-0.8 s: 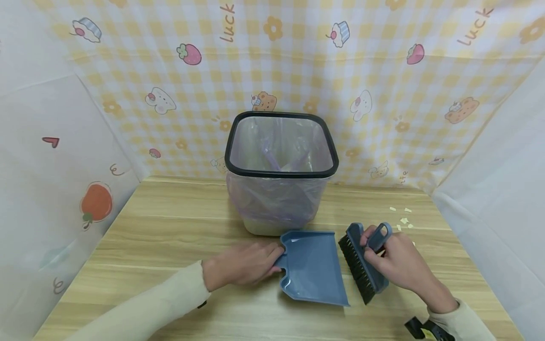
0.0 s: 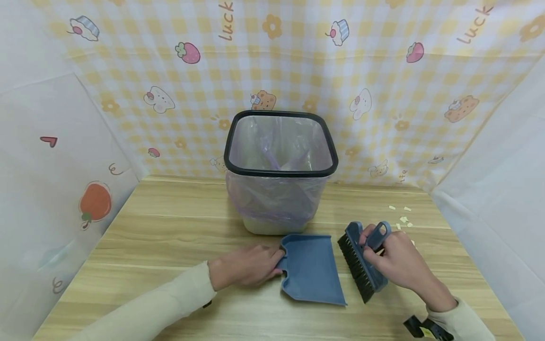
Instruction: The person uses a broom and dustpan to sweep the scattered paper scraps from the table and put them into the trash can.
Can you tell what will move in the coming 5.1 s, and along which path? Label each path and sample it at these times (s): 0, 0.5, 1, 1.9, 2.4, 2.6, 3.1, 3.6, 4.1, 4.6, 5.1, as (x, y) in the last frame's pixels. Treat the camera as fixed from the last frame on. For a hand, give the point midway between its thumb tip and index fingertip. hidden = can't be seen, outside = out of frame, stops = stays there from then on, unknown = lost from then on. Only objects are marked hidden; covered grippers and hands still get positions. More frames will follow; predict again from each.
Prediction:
blue hand brush with black bristles: (364, 259) (363, 258) (364, 257) (403, 231) (422, 223) (429, 221) (434, 215) (418, 207) (407, 213) (392, 223) (379, 238)
pale yellow paper scraps: (404, 222) (404, 222) (404, 222) (404, 222) (404, 222) (404, 222) (404, 222) (404, 222) (403, 232) (396, 237) (382, 250)
right hand: (362, 249) (362, 248) (362, 247) (403, 221) (425, 211) (431, 208) (436, 203) (420, 205) (406, 213) (392, 223) (384, 240)

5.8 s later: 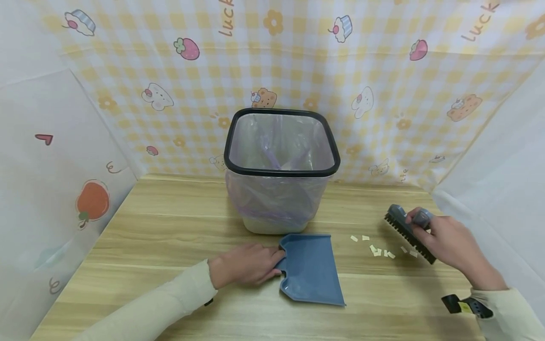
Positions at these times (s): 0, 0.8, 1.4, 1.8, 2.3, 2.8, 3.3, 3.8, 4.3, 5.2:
blue hand brush with black bristles: (410, 230) (392, 233) (370, 242) (368, 253) (400, 249) (393, 255) (370, 255) (375, 252) (376, 259) (330, 254)
pale yellow paper scraps: (381, 251) (381, 250) (369, 253) (368, 266) (368, 266) (368, 266) (356, 264) (347, 264) (347, 264) (315, 265)
right hand: (407, 226) (390, 230) (373, 244) (376, 256) (395, 243) (390, 249) (365, 247) (372, 245) (370, 251) (326, 246)

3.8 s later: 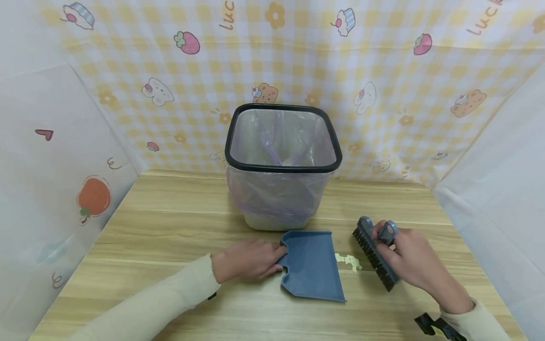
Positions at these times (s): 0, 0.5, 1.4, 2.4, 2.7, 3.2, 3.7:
blue hand brush with black bristles: (376, 249) (377, 256) (331, 251) (370, 248) stops
pale yellow paper scraps: (348, 260) (348, 260) (316, 262) (306, 264) stops
right hand: (373, 242) (371, 248) (327, 243) (370, 235) stops

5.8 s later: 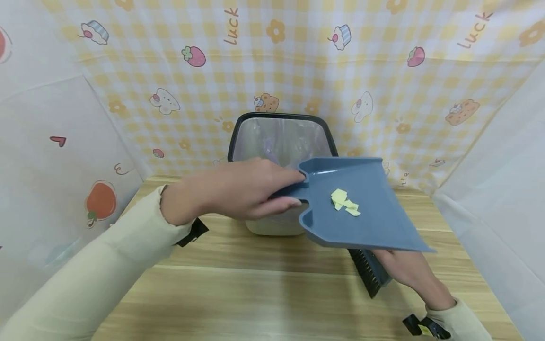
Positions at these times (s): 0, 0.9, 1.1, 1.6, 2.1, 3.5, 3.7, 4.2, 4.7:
blue plastic dustpan: (353, 203) (301, 139) (291, 136) (275, 130) (274, 129) (289, 121) (285, 121) (277, 125) (282, 134)
blue hand brush with black bristles: (371, 265) (368, 254) stops
pale yellow paper scraps: (344, 202) (295, 144) (286, 139) (271, 133) (270, 132) hidden hidden hidden hidden
left hand: (296, 199) (254, 149) (249, 142) (237, 137) (236, 136) (244, 116) (243, 120) (236, 128) (235, 143)
right hand: (366, 230) (367, 241) stops

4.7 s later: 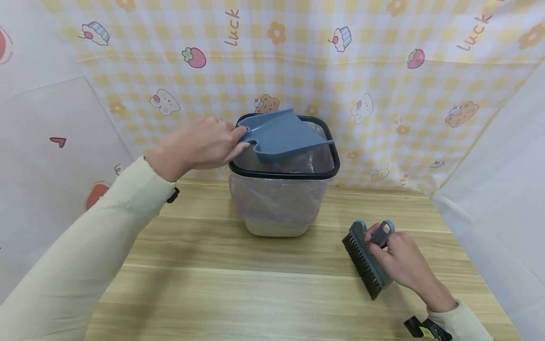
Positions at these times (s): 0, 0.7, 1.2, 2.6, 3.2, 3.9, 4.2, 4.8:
blue plastic dustpan: (283, 135) (301, 155) (318, 184) (326, 266) (311, 272) (306, 271) stops
blue hand brush with black bristles: (368, 257) (368, 257) (368, 257) (372, 260) (368, 259) (366, 258) (366, 258) (338, 261)
left hand: (235, 144) (246, 161) (264, 183) (283, 260) (276, 267) stops
right hand: (367, 243) (367, 243) (367, 244) (366, 245) (366, 246) (367, 245) (366, 244) (339, 271)

